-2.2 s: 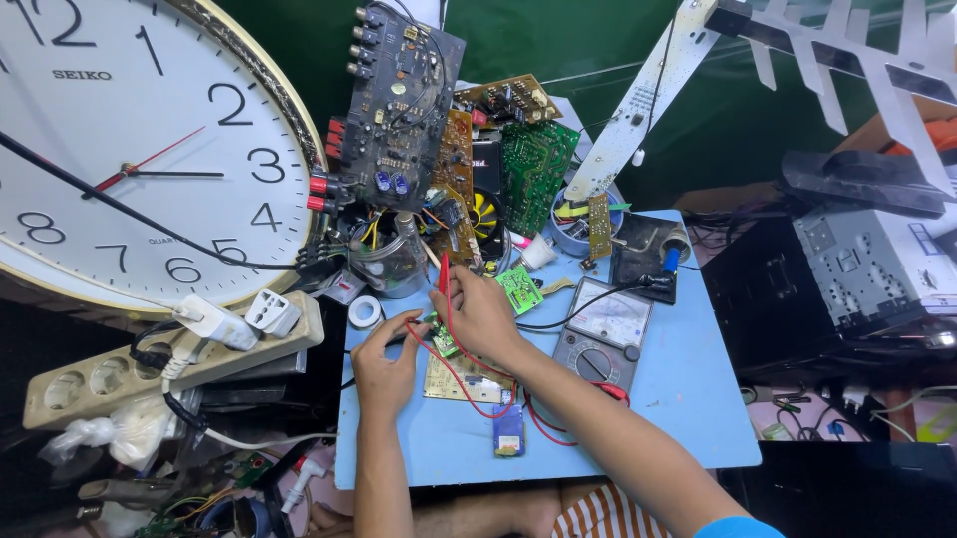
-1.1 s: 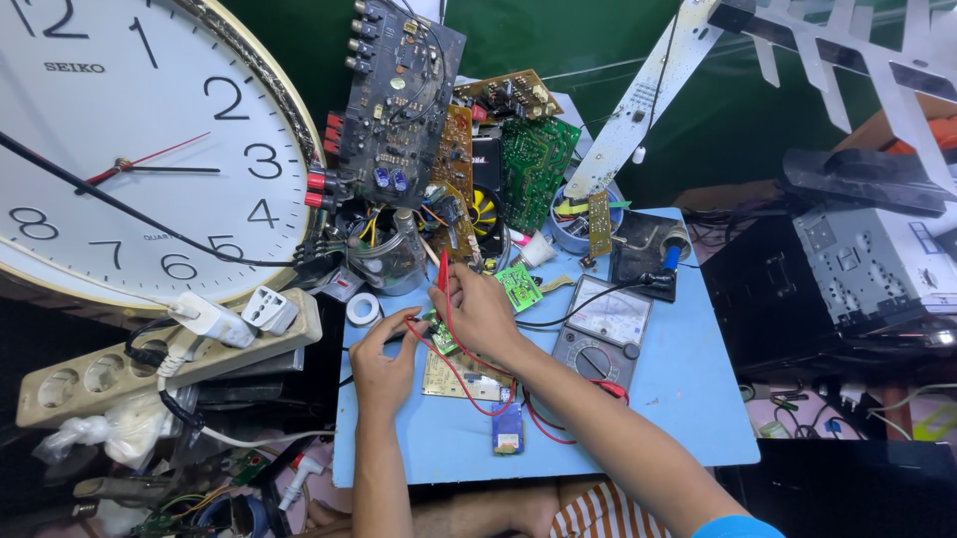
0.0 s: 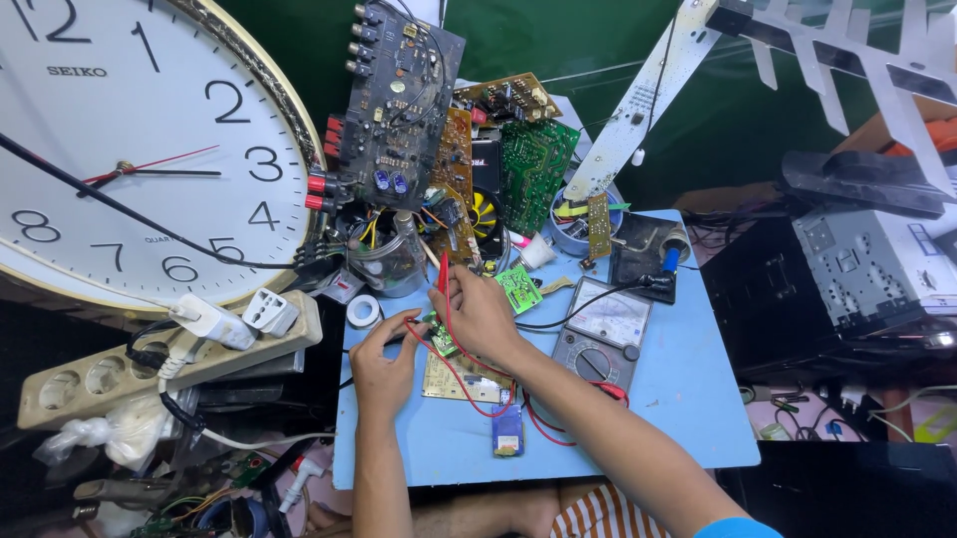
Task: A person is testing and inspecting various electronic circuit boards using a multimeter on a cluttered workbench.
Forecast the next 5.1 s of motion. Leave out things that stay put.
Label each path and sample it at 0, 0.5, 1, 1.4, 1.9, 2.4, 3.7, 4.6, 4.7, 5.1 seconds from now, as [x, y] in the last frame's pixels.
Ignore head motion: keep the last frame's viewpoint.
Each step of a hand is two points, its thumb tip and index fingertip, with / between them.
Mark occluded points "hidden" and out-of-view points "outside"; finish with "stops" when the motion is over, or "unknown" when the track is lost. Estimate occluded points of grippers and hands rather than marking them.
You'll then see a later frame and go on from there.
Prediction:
red multimeter probe: [443, 276] [443, 276] [444, 275] [443, 276] [444, 276] [455, 268] [476, 252] [460, 273] [458, 274] [466, 270]
black multimeter probe: [401, 335] [401, 334] [402, 333] [401, 334] [402, 333] [408, 322] [428, 286] [418, 288] [417, 293] [411, 302]
small green circuit board: [444, 339] [444, 339] [444, 339] [444, 339] [444, 339] [444, 339] [461, 316] [459, 327] stops
left hand: [423, 324]/[422, 313] [422, 323]/[422, 313] [424, 323]/[422, 313] [423, 322]/[423, 312] [422, 323]/[421, 312] [423, 289]/[427, 278] [443, 286]/[442, 276] [440, 292]/[427, 278] [443, 291]/[435, 279] [441, 297]/[435, 291]
right hand: [434, 295]/[442, 290] [433, 295]/[441, 290] [433, 294]/[441, 291] [434, 295]/[440, 291] [434, 295]/[442, 292] [445, 287]/[448, 281] [465, 267]/[468, 265] [453, 294]/[458, 285] [452, 293]/[454, 284] [452, 289]/[457, 276]

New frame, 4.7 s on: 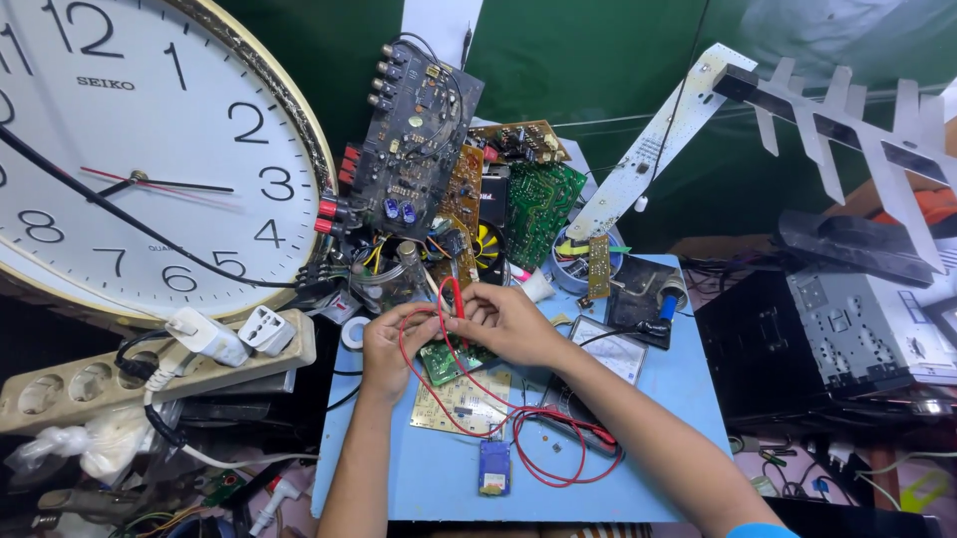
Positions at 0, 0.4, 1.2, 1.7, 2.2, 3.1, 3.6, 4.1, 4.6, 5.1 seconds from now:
black multimeter probe: [414, 320] [408, 329] [399, 330] stops

